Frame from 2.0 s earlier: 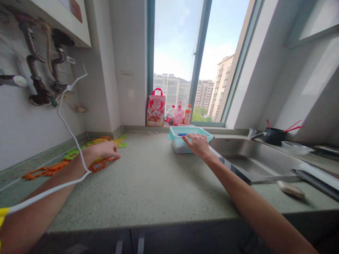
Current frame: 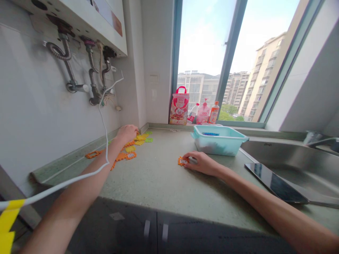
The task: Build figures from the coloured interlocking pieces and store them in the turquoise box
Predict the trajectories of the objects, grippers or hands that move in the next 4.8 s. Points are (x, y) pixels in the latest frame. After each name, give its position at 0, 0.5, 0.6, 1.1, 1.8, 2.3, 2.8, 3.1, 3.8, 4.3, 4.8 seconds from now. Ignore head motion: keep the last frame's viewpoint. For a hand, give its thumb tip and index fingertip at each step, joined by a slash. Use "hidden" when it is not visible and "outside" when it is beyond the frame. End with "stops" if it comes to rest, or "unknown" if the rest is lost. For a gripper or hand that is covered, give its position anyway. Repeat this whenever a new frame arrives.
plain orange piece: hidden hidden hidden hidden (149, 146) (149, 146) (162, 153) (161, 156) (169, 155) (170, 153) (170, 153)
plain yellow piece: (130, 149) (130, 149) (130, 149) (130, 149) (130, 149) (130, 149) (152, 157) (152, 157) (155, 161) stops
left hand: (137, 133)/(138, 133) (134, 145)/(126, 140) (133, 145)/(125, 140) (135, 142)/(131, 141) (145, 142)/(143, 142) (151, 146)/(142, 146) (159, 160)/(158, 153) (157, 160)/(160, 153) (165, 159)/(166, 156) unknown

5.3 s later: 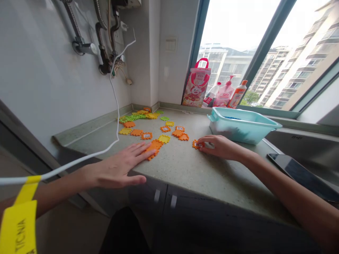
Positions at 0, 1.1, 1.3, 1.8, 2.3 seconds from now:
plain yellow piece: (164, 139) (128, 131) (126, 141) (135, 155) (120, 130)
plain orange piece: (154, 147) (187, 150) stops
plain orange piece: (150, 153) (177, 153) stops
left hand: (147, 181)/(158, 151) (136, 135)/(131, 123) (127, 155)/(134, 134) (141, 165)/(151, 149) (129, 118)/(129, 117)
right hand: (201, 148)/(196, 147) (203, 149)/(197, 147) (203, 149)/(197, 148) (200, 147)/(196, 145) (192, 138)/(187, 135)

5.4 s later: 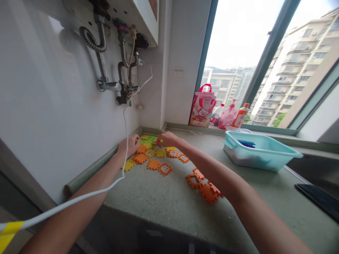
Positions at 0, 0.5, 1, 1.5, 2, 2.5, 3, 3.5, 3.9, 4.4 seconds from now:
orange piece with white picture centre: (165, 169) (165, 169) (169, 172) (173, 176) (176, 180) (188, 181) stops
plain orange piece: (154, 164) (154, 164) (159, 166) (165, 167) (170, 169) (177, 169) stops
left hand: (139, 140)/(139, 140) (150, 154)/(150, 146) (145, 145)/(149, 147) (144, 141)/(147, 141) (143, 143)/(144, 140) (176, 143)/(177, 140) (175, 144)/(171, 144) (185, 157)/(181, 155) (180, 148)/(182, 144) (178, 152)/(179, 149)
right hand: (158, 143)/(158, 144) (178, 147)/(174, 148) (137, 170)/(137, 165) (136, 172)/(138, 164) (178, 187)/(170, 178) (232, 171)/(223, 165) (234, 177)/(225, 172) (231, 180)/(222, 175) stops

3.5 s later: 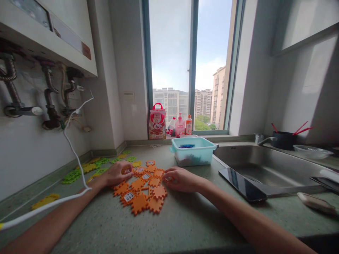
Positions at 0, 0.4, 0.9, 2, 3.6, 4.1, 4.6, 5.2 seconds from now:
plain orange piece: (139, 203) (139, 203) (139, 203) (139, 203) (139, 203) (139, 203) (139, 203) (147, 201)
left hand: (132, 174)/(130, 173) (128, 166)/(134, 161) (126, 170)/(130, 167) (130, 175)/(128, 176) (121, 179)/(118, 175) (124, 164)/(121, 164) (137, 174)/(138, 173) (150, 200)/(158, 179)

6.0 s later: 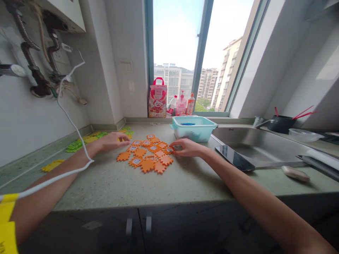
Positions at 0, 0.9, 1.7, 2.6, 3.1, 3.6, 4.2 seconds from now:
plain orange piece: (147, 165) (147, 165) (145, 155) (130, 149) (136, 147) (141, 152) (141, 152)
left hand: (132, 144)/(129, 143) (133, 151)/(133, 146) (140, 161)/(145, 154) (126, 154)/(127, 148) (132, 153)/(135, 146) (136, 156)/(139, 151) (139, 157)/(136, 154)
right hand: (175, 153)/(169, 149) (174, 158)/(162, 153) (169, 164)/(162, 155) (160, 167)/(163, 157) (162, 172)/(161, 163) (175, 146)/(176, 141) (174, 151)/(171, 147)

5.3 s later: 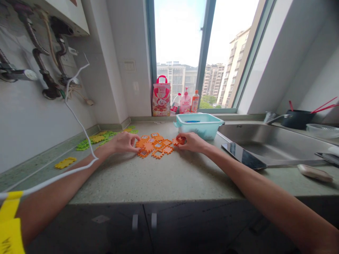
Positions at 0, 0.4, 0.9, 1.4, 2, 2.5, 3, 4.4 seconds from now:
plain orange piece: (142, 145) (143, 144) (148, 147) (144, 145) (146, 148) (148, 150) (143, 150) (150, 149)
left hand: (141, 150)/(140, 142) (142, 150)/(141, 142) (150, 153)/(148, 146) (140, 150)/(145, 143) (144, 153)/(146, 148) (149, 155)/(149, 150) (140, 154)/(142, 148) (150, 155)/(152, 147)
right hand: (179, 146)/(178, 142) (167, 153)/(169, 148) (171, 153)/(170, 147) (173, 153)/(172, 148) (175, 152)/(173, 147) (164, 159)/(162, 152) (167, 160)/(164, 153) (167, 168)/(158, 157)

